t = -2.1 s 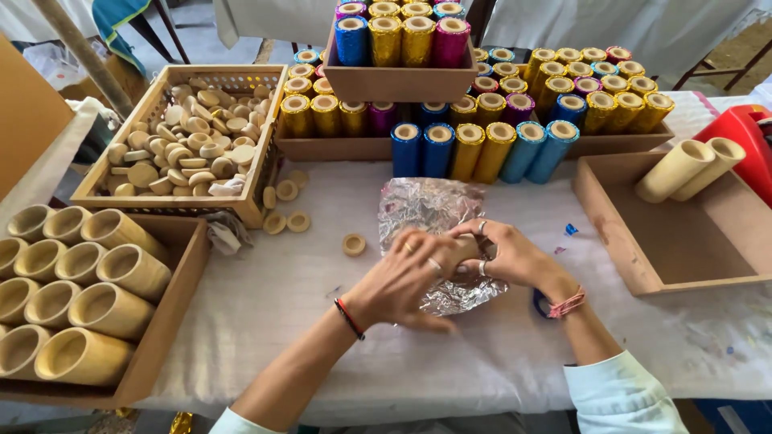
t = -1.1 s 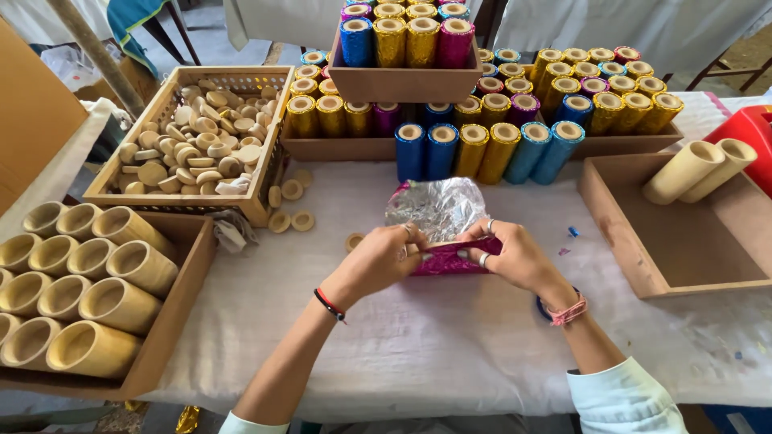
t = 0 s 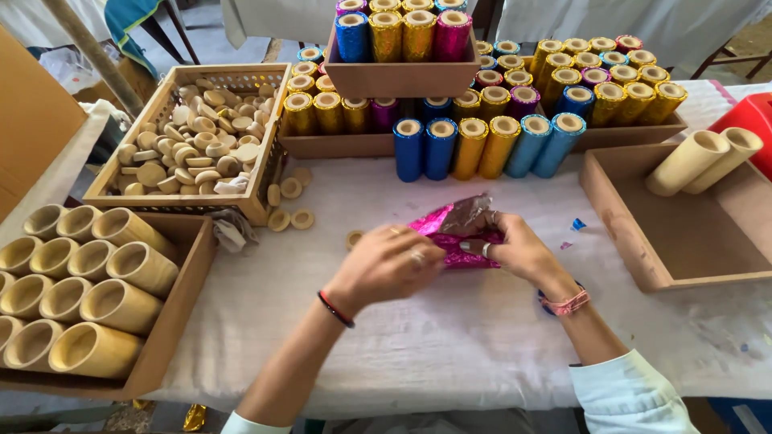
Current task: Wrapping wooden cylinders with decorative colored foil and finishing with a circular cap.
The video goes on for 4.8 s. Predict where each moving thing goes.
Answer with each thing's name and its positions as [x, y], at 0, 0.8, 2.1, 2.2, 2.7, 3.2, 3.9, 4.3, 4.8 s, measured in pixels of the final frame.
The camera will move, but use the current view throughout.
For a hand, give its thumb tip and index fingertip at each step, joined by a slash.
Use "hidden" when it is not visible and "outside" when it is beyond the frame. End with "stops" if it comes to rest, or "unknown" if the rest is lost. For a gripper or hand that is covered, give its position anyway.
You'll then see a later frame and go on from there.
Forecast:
wooden cylinder: [449, 251] [437, 246] [448, 249] [447, 246] [449, 248] [430, 250] [451, 256] stops
pink and silver foil sheet: [454, 233] [443, 220] [446, 222] [446, 219] [447, 222] [435, 227] [450, 229] stops
left hand: [429, 261]/[433, 244] [427, 244]/[442, 226] [433, 268]/[439, 227] [434, 268]/[441, 226] [434, 271]/[439, 228] [413, 267]/[376, 236] [428, 274]/[435, 234] [431, 276]/[439, 237] [431, 272]/[432, 234]
right hand: [468, 246]/[465, 237] [449, 269]/[445, 262] [463, 253]/[461, 228] [468, 249]/[467, 222] [481, 231]/[478, 210] [455, 270]/[444, 232] [478, 254]/[474, 233] [469, 225]/[482, 216] [468, 227]/[459, 213]

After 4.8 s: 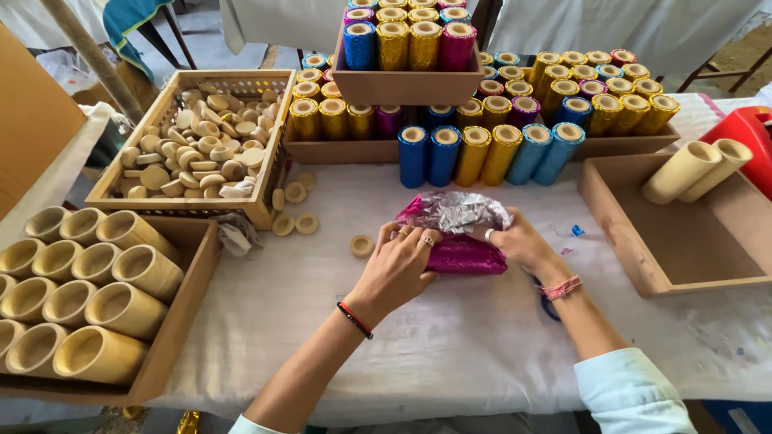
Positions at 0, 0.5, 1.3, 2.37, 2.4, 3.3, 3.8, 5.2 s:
wooden cylinder: [456, 257] [449, 252] [441, 255] [448, 258] [448, 258] [441, 256] [438, 249] [449, 250]
pink and silver foil sheet: [454, 234] [447, 244] [441, 250] [448, 256] [448, 256] [441, 255] [438, 248] [449, 250]
left hand: [435, 276]/[436, 238] [445, 266]/[422, 218] [408, 228]/[411, 228] [435, 276]/[436, 241] [435, 274]/[436, 240] [436, 268]/[433, 239] [434, 264]/[432, 230] [459, 287]/[439, 241]
right hand: [471, 231]/[462, 218] [466, 271]/[456, 237] [467, 267]/[459, 242] [472, 261]/[456, 243] [475, 262]/[456, 242] [461, 270]/[450, 242] [463, 268]/[449, 231] [464, 243]/[465, 217]

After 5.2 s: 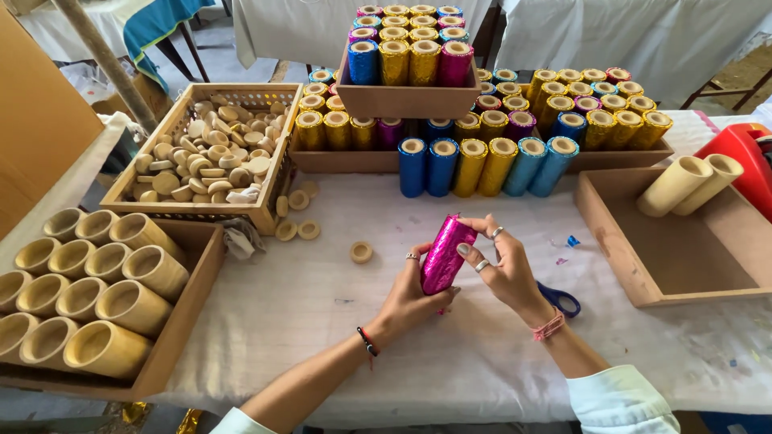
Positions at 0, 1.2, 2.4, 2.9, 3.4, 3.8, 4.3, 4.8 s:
wooden cylinder: [445, 256] [449, 258] [448, 252] [440, 259] [439, 264] [433, 267] stops
left hand: [454, 292]/[436, 248] [454, 294]/[439, 253] [445, 273]/[438, 233] [445, 277]/[441, 231] [431, 251]/[442, 226] [424, 242]/[439, 220] [426, 244]/[425, 238] [427, 245]/[423, 235]
right hand: [459, 249]/[461, 225] [466, 248]/[469, 237] [468, 265]/[459, 253] [453, 263]/[456, 234] [445, 269]/[464, 246] [443, 271]/[445, 252] [442, 274]/[444, 254] [441, 278]/[458, 256]

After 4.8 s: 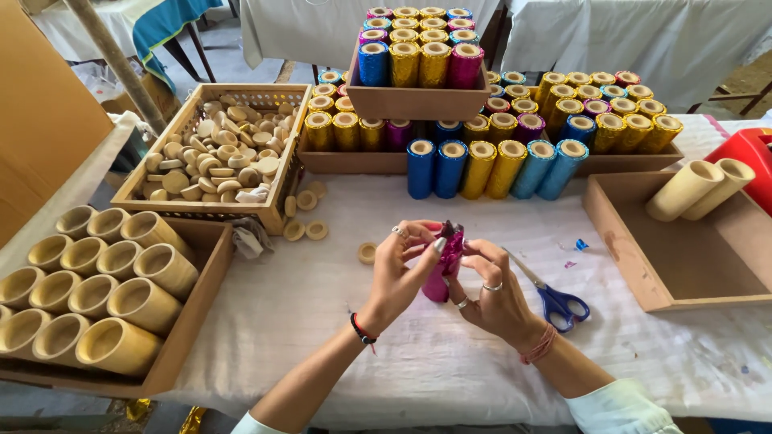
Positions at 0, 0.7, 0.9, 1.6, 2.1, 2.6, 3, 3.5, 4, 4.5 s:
left hand: [434, 246]/[430, 237] [426, 248]/[429, 222] [442, 252]/[445, 222] [439, 254]/[441, 229] [437, 254]/[433, 238] [421, 249]/[437, 219] [435, 255]/[453, 235] [442, 257]/[459, 241] [432, 246]/[459, 240] [437, 256]/[446, 247]
right hand: [447, 279]/[466, 258] [452, 278]/[449, 245] [456, 279]/[455, 250] [460, 251]/[455, 227] [464, 252]/[453, 257] [456, 260]/[444, 238] [461, 259]/[455, 249] [466, 259]/[454, 247] [468, 281]/[448, 263] [492, 266]/[493, 239]

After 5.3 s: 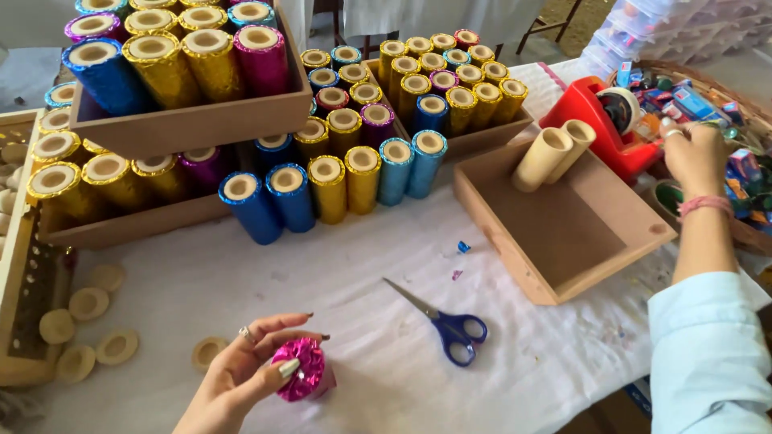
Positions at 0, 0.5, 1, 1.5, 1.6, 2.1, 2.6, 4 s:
wooden cylinder: [305, 373] [301, 373] [299, 374] [295, 379] [293, 381] [276, 406] [279, 401] [287, 389]
pink and silver foil sheet: [303, 370] [299, 372] [297, 372] [294, 376] [292, 378] [275, 403] [279, 399] [287, 385]
left hand: [285, 369]/[298, 323] [282, 372]/[297, 327] [280, 371]/[294, 333] [280, 365]/[298, 332] [277, 362]/[295, 331] [275, 366]/[291, 340] [276, 366]/[290, 344] [303, 411]/[293, 351]
right hand: [664, 129]/[667, 133] [667, 126]/[666, 127] [685, 150]/[704, 140] [611, 162]/[635, 155] [539, 197]/[556, 180] [284, 388]/[290, 352] [281, 383]/[290, 352] [316, 331]/[296, 300]

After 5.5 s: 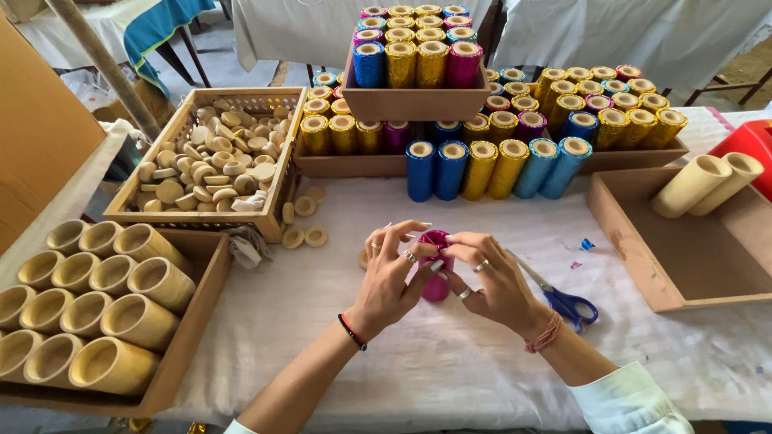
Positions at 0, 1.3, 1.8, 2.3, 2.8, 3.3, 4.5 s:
left hand: [433, 267]/[435, 253] [426, 268]/[437, 248] [426, 272]/[440, 258] [430, 248]/[449, 228] [434, 255]/[452, 239] [425, 252]/[444, 235] [374, 257]/[380, 244]
right hand: [444, 276]/[452, 245] [456, 273]/[453, 258] [454, 246]/[447, 241] [458, 244]/[443, 253] [448, 252]/[448, 242] [455, 256]/[449, 235] [423, 297]/[423, 258]

